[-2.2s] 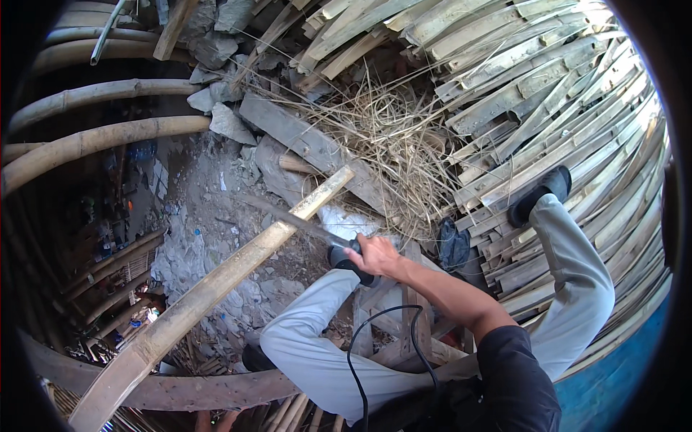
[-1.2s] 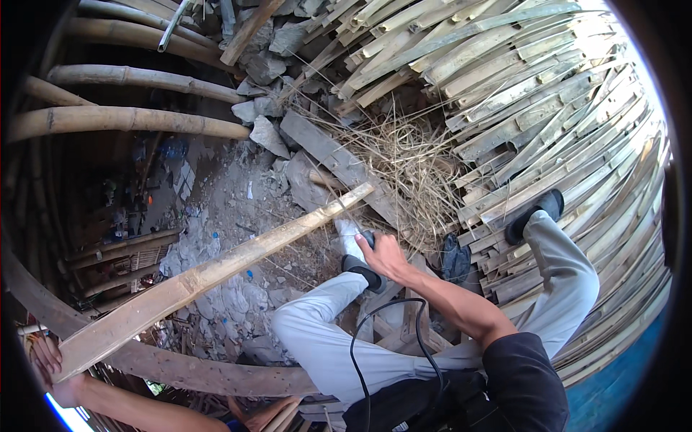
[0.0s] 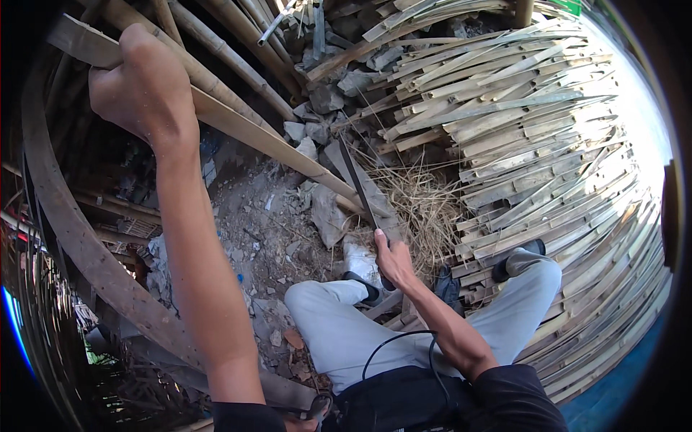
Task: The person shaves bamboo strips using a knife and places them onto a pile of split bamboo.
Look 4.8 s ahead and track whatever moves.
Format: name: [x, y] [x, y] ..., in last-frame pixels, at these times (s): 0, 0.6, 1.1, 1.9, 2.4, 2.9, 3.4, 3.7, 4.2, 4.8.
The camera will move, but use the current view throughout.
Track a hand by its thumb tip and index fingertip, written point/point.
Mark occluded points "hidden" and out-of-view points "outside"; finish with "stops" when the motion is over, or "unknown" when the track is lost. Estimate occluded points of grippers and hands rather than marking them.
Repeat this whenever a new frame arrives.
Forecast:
machete with black handle: [363, 200] [368, 220] [386, 228] [416, 242] [434, 184] [358, 160] [289, 195] [347, 191] [503, 163] [620, 224]
narrow pale bamboo strip: [243, 130] [270, 154] [294, 175] [313, 150] [174, 198] [164, 248] [254, 243] [314, 229] [465, 160] [605, 266]
left hand: [135, 34]/[150, 45] [99, 81]/[104, 88] [67, 132]/[63, 153] [87, 142]/[82, 140] [94, 151]/[103, 133] [60, 241]/[79, 226] [89, 281]/[99, 271] [116, 242]/[127, 238] [237, 176]/[254, 163] [373, 214]/[374, 216]
right hand: [378, 228]/[380, 254] [379, 238]/[389, 259] [389, 237]/[400, 256] [416, 255]/[420, 271] [424, 217]/[439, 225] [352, 239]/[375, 210] [359, 214]/[358, 189] [418, 220]/[423, 204] [526, 235]/[541, 225] [605, 280]/[609, 284]

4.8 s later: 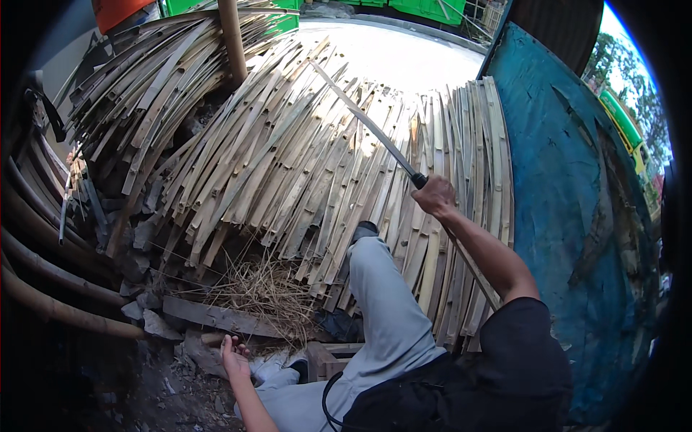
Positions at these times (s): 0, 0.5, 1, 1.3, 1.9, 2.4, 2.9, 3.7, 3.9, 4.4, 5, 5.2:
machete with black handle: [391, 149] [502, 183] [514, 197] [513, 212] [492, 165] [328, 172] [349, 204] [362, 194] [361, 194] [355, 195] stops
narrow pale bamboo strip: [416, 181] [502, 193] [509, 205] [509, 206] [511, 181] stops
left hand: [225, 333]/[227, 333] [228, 329]/[232, 331] [220, 334]/[224, 336] [215, 341]/[218, 342] [215, 323]/[236, 331] [248, 316]/[259, 327] [294, 292]/[291, 294] [321, 263]/[313, 259] [319, 263]/[312, 261] [315, 264]/[310, 266] [292, 263]/[272, 256] [295, 271]/[276, 259]
right hand: [420, 190]/[427, 187] [509, 211]/[515, 214] [513, 212]/[519, 218] [511, 217]/[516, 221] [489, 195]/[491, 195] [318, 185]/[316, 188] [346, 189]/[347, 191] [364, 181]/[366, 184] [363, 181]/[365, 184] [355, 183]/[358, 187] stops

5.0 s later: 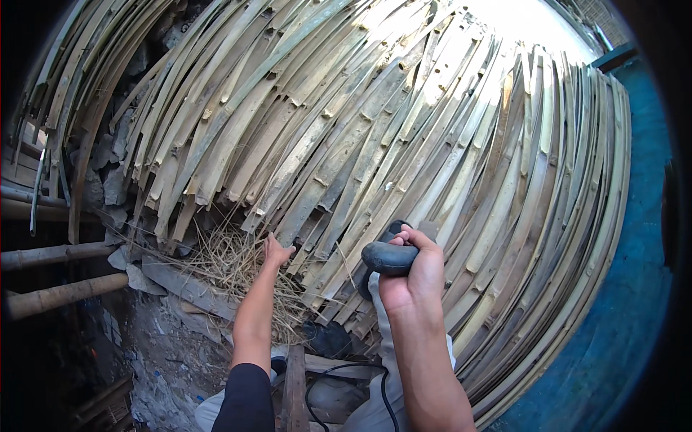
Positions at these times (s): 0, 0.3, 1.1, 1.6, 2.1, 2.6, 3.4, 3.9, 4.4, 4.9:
machete with black handle: [397, 251] [400, 252] [391, 243] [373, 230] [329, 214] [266, 240] [227, 230] [300, 252] [296, 227] [280, 230]
wide weathered split bamboo piece: [341, 146] [341, 146] [336, 127] [318, 112] [270, 243] [256, 232] [208, 239] [190, 225] [245, 222] [250, 241]
left hand: [288, 246]/[264, 228] [292, 254]/[269, 232] [261, 253]/[237, 230] [171, 311]/[160, 276] [168, 412]/[138, 387] [158, 416]/[136, 413] [187, 417]/[162, 401] [156, 397]/[136, 393] [179, 404]/[159, 400] [195, 408]/[187, 410]
right hand: [403, 224]/[406, 227] [405, 225]/[407, 227] [386, 218]/[387, 217] [376, 207]/[375, 206] [316, 197]/[319, 198] [242, 248]/[241, 238] [235, 249]/[232, 241] [269, 233]/[269, 231] [263, 209]/[271, 217] [243, 226]/[255, 228]

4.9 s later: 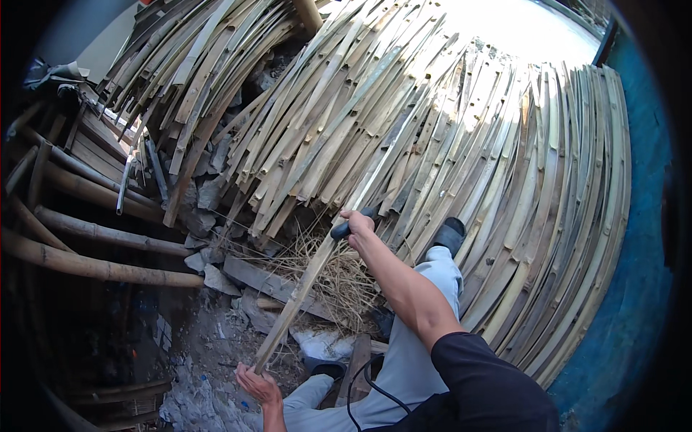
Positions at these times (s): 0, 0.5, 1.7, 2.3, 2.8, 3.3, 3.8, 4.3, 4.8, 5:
machete with black handle: [365, 214] [374, 218] [374, 210] [370, 223] [367, 199] [367, 195] [310, 267] [248, 356] [243, 361] [241, 324]
wide weathered split bamboo piece: [346, 216] [346, 225] [316, 272] [340, 238] [346, 195] [347, 189] [277, 261] [218, 358] [215, 358] [218, 309]
left hand: [260, 368]/[253, 366] [266, 376]/[262, 375] [237, 377]/[243, 369] [244, 392]/[237, 380] [268, 378]/[252, 367] [282, 373]/[265, 361] [210, 425]/[209, 413] outside/[183, 404] outside/[180, 407] [200, 400]/[207, 373]
right hand: [340, 208]/[347, 214] [353, 212]/[359, 216] [361, 202]/[361, 203] [356, 213]/[361, 214] [344, 206]/[348, 205] [340, 204]/[345, 204] [274, 271]/[279, 275] [217, 360]/[224, 360] [216, 369]/[223, 367] [217, 339]/[224, 335]

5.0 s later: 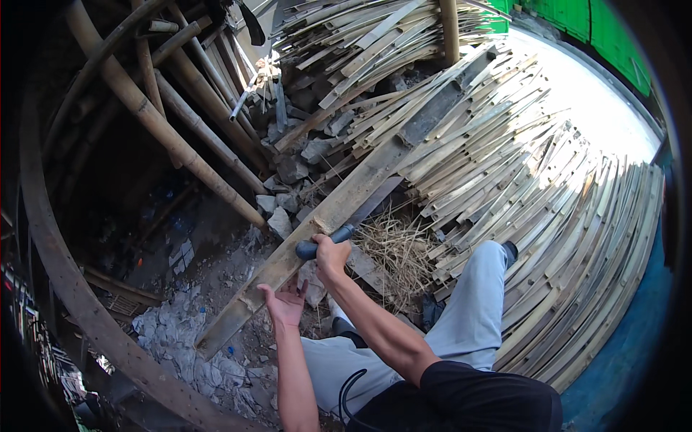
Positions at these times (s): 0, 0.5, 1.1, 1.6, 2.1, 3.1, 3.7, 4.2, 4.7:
machete with black handle: [347, 229] [382, 154] [315, 206] [298, 223] [321, 127] [244, 17] [208, 9] [219, 54] [247, 73]
wide weathered split bamboo piece: [335, 208] [336, 107] [141, 235] [131, 258] [135, 207] [218, 117] [207, 118] [205, 113] [229, 120]
left hand: [254, 286]/[276, 267] [215, 135]/[219, 128] [22, 228]/[44, 206] unknown
right hand: [316, 234]/[323, 235] [366, 196]/[371, 189] [334, 252]/[332, 240] [320, 262]/[315, 248] [336, 160]/[352, 169] [271, 14]/[298, 79] outside/[228, 37] [209, 70]/[247, 84] [249, 103]/[267, 107]

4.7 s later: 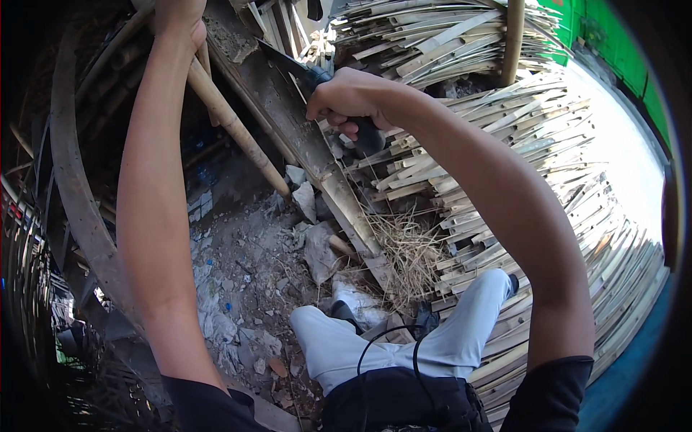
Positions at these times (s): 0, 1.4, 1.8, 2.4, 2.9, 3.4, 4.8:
machete with black handle: [314, 78] [333, 94] [356, 88] [400, 91] [396, 183] [428, 156] [419, 146]
wide weathered split bamboo piece: [287, 119] [293, 121] [302, 117] [347, 104] [342, 107] [349, 110] [405, 116]
right hand: [310, 109]/[327, 116] [322, 124]/[355, 127] [358, 123]/[375, 128] [413, 108]/[427, 111] [397, 216]/[410, 222] [440, 178]/[454, 189] [433, 177]/[441, 185]

